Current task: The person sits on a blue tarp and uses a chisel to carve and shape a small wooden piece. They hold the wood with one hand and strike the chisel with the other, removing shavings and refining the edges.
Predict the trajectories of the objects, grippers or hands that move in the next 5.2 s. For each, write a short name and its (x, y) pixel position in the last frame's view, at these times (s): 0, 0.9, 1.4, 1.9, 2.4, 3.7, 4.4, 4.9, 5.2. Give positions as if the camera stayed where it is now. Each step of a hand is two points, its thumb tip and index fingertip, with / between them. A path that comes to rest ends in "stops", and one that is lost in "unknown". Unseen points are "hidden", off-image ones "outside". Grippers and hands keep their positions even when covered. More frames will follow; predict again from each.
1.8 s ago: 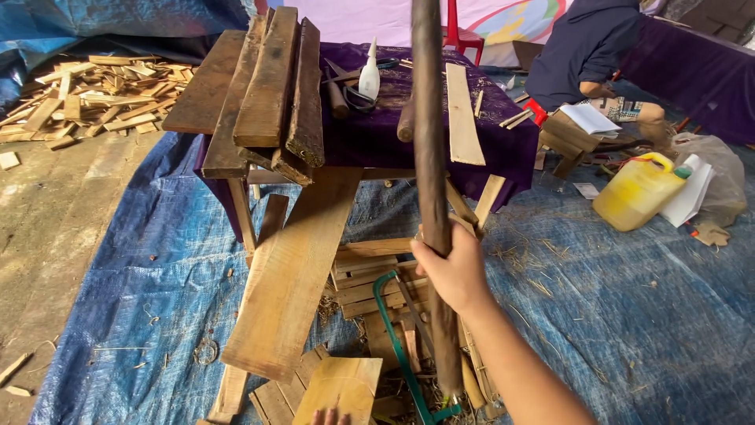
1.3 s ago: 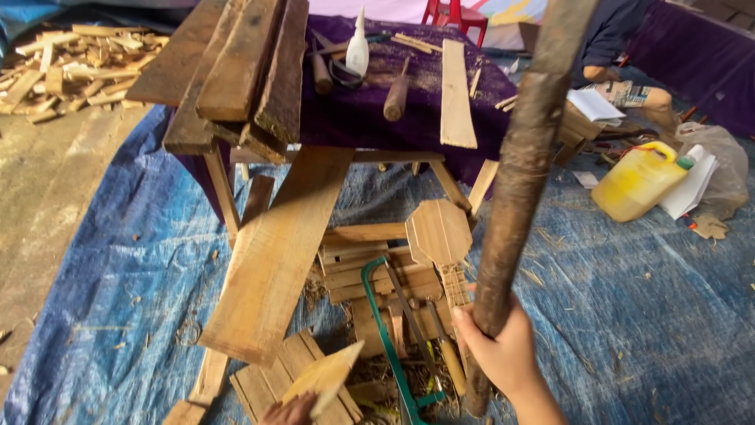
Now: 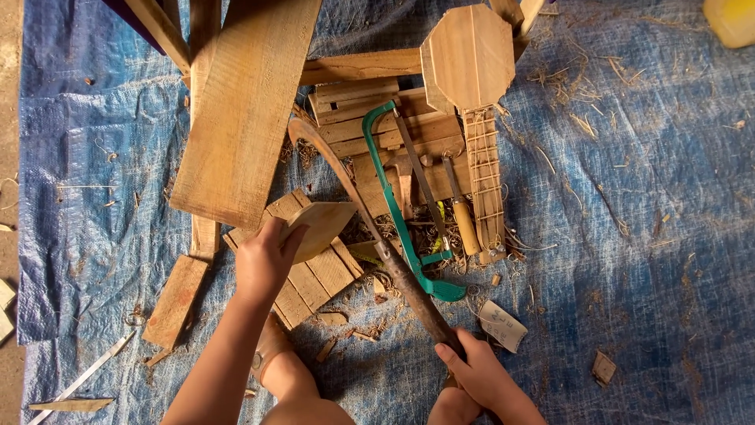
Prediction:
long wooden-handled hooked machete: (387, 254) (388, 263) (388, 261) (390, 266) (392, 262) (400, 265) (405, 268) (390, 270) (406, 271)
small thin yellowish wooden board: (316, 229) (319, 227) (319, 226) (333, 237) (329, 229) (339, 234) (346, 235) (341, 244) (348, 239)
left hand: (303, 228)/(282, 246) (309, 230)/(288, 245) (306, 233)/(289, 237) (313, 253)/(298, 256) (311, 251)/(296, 247) (330, 256)/(314, 250) (332, 269)/(317, 257) (328, 269)/(318, 261) (334, 276)/(318, 265)
right hand: (436, 345)/(440, 353) (443, 359)/(454, 340) (445, 355)/(449, 349) (450, 368)/(450, 349) (454, 365)/(465, 338) (456, 369)/(459, 360) (460, 373)/(466, 361) (454, 372)/(458, 360) (462, 370)/(468, 356)

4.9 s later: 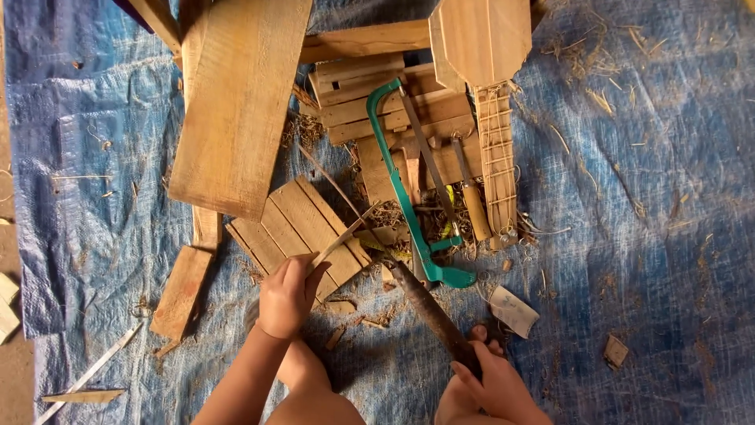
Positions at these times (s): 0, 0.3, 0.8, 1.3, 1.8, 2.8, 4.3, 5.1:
long wooden-handled hooked machete: (390, 262) (407, 263) (405, 265) (414, 265) (413, 269) (408, 268) (400, 264) (389, 275)
small thin yellowish wooden board: (339, 240) (345, 236) (344, 239) (334, 240) (331, 244) (332, 245) (344, 248) (313, 241)
left hand: (326, 266)/(314, 258) (331, 275)/(313, 264) (339, 275)/(336, 262) (337, 276)/(334, 264) (333, 276)/(327, 267) (324, 284)/(321, 273) (324, 284)/(321, 266) (309, 285)/(306, 275)
right hand: (456, 365)/(460, 352) (464, 363)/(470, 348) (453, 362)/(463, 349) (459, 364)/(482, 335) (456, 362)/(459, 346) (452, 357)/(453, 338) (453, 360)/(453, 349) (435, 356)/(439, 349)

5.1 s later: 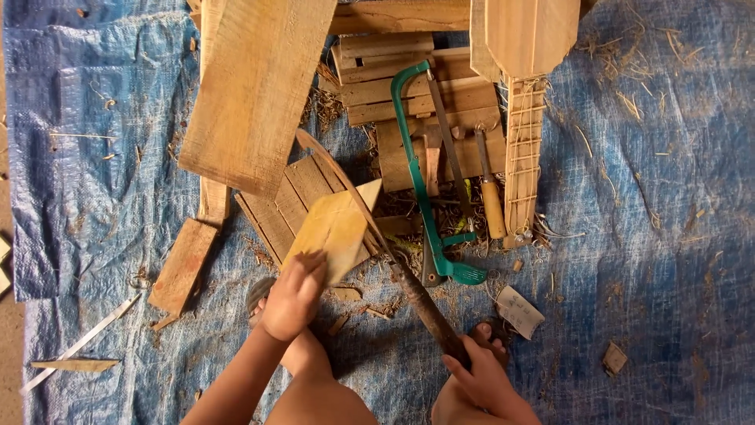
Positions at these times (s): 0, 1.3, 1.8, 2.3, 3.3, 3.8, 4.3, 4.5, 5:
long wooden-handled hooked machete: (401, 270) (415, 269) (413, 272) (412, 279) (423, 272) (418, 270) (409, 265) (413, 265) (416, 264)
small thin yellowish wooden board: (332, 233) (336, 226) (338, 231) (338, 239) (352, 237) (349, 234) (343, 235) (348, 230) (352, 226)
left hand: (325, 278)/(323, 268) (317, 269)/(316, 256) (327, 273)/(322, 260) (330, 280)/(328, 267) (330, 283)/(328, 260) (322, 279)/(318, 258) (326, 265)/(322, 252) (336, 259)/(325, 235) (341, 254)/(331, 241)
right hand: (444, 356)/(446, 348) (463, 361)/(466, 350) (449, 362)/(447, 346) (436, 357)/(425, 338) (449, 337)/(450, 326) (448, 334)/(451, 329) (436, 325)/(454, 307) (439, 323)/(461, 305) (436, 323)/(460, 332)

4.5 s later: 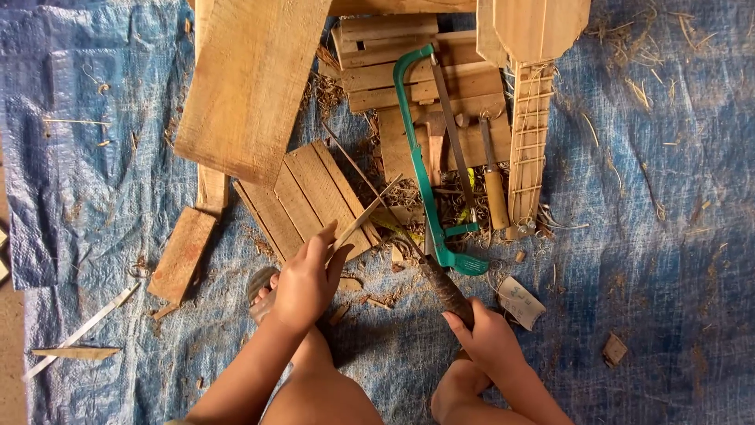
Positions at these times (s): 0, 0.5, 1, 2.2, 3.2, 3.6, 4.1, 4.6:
small thin yellowish wooden board: (357, 222) (361, 217) (360, 226) (358, 228) (347, 225) (345, 233) (338, 235) (345, 231)
left hand: (345, 252)/(334, 227) (351, 246)/(340, 232) (345, 262)/(337, 242) (340, 266)/(334, 249) (343, 262)/(344, 243) (341, 273)/(348, 255) (350, 274)/(354, 257) (334, 270)/(339, 251)
right hand: (448, 316)/(469, 296) (444, 315)/(468, 324) (456, 326)/(457, 316) (445, 322)/(448, 323) (439, 317)/(462, 320) (448, 328)/(450, 333) (448, 327)/(451, 327) (446, 323)/(453, 315)

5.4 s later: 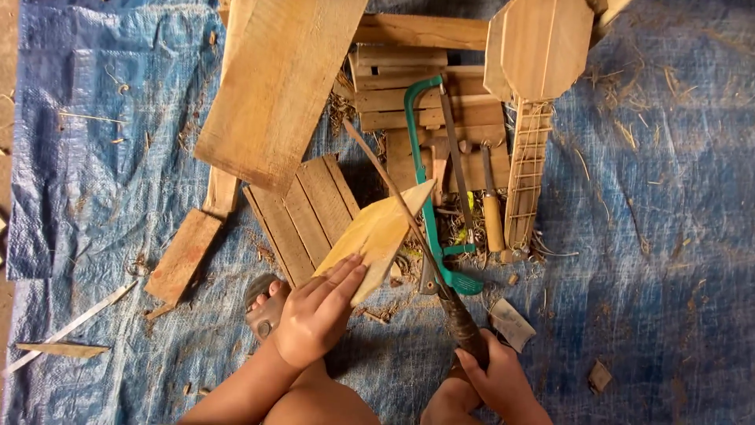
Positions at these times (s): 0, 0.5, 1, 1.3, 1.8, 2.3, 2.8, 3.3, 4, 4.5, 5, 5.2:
long wooden-handled hooked machete: (438, 279) (429, 275) (411, 272) (417, 270) (415, 260) (409, 277) (424, 273) (411, 271) (413, 276) (414, 279) (420, 279) (420, 277)
small thin yellowish wooden board: (370, 240) (372, 241) (363, 236) (366, 234) (362, 228) (357, 238) (357, 254) (356, 257) (358, 256) (355, 253) (359, 252) (365, 254)
left hand: (348, 294)/(360, 269) (350, 283)/(347, 260) (348, 273)/(345, 253) (356, 268)/(353, 249) (358, 258)/(353, 241) (348, 278)/(346, 256) (351, 294)/(360, 275) (351, 299)/(362, 280) (333, 299)/(355, 280) (328, 298)/(353, 271) (335, 296)/(357, 272) (354, 298)/(358, 272)
right hand: (458, 348)/(460, 346) (450, 346)/(455, 343) (437, 336)/(450, 344) (436, 333)/(454, 341) (433, 319)/(460, 322) (436, 334)/(438, 339) (442, 334)/(443, 337) (434, 333)/(439, 337) (436, 337)/(437, 337) (437, 338)/(438, 333) (445, 340)/(447, 335) (446, 339)/(451, 338)

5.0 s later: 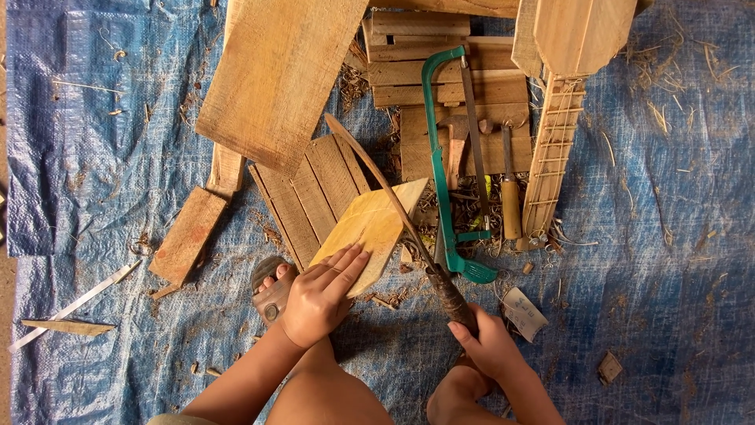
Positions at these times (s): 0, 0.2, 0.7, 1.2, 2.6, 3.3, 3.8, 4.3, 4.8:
long wooden-handled hooked machete: (427, 261) (428, 259) (433, 257) (433, 251) (429, 253) (436, 266) (435, 267) (441, 276) (439, 272)
small thin yellowish wooden board: (366, 234) (372, 235) (383, 233) (379, 228) (362, 233) (357, 226) stops
left hand: (340, 278)/(364, 255) (359, 281)/(364, 255) (361, 281)/(372, 254) (367, 283)/(372, 250) (363, 271)/(373, 247) (350, 267)/(361, 241) (346, 269)/(360, 240) (340, 264)/(351, 235) (345, 261)/(352, 233)
right hand: (451, 324)/(453, 318) (453, 323)/(457, 321) (451, 322)/(456, 324) (455, 317)/(458, 315) (446, 314)/(462, 316) (460, 330)/(461, 334) stops

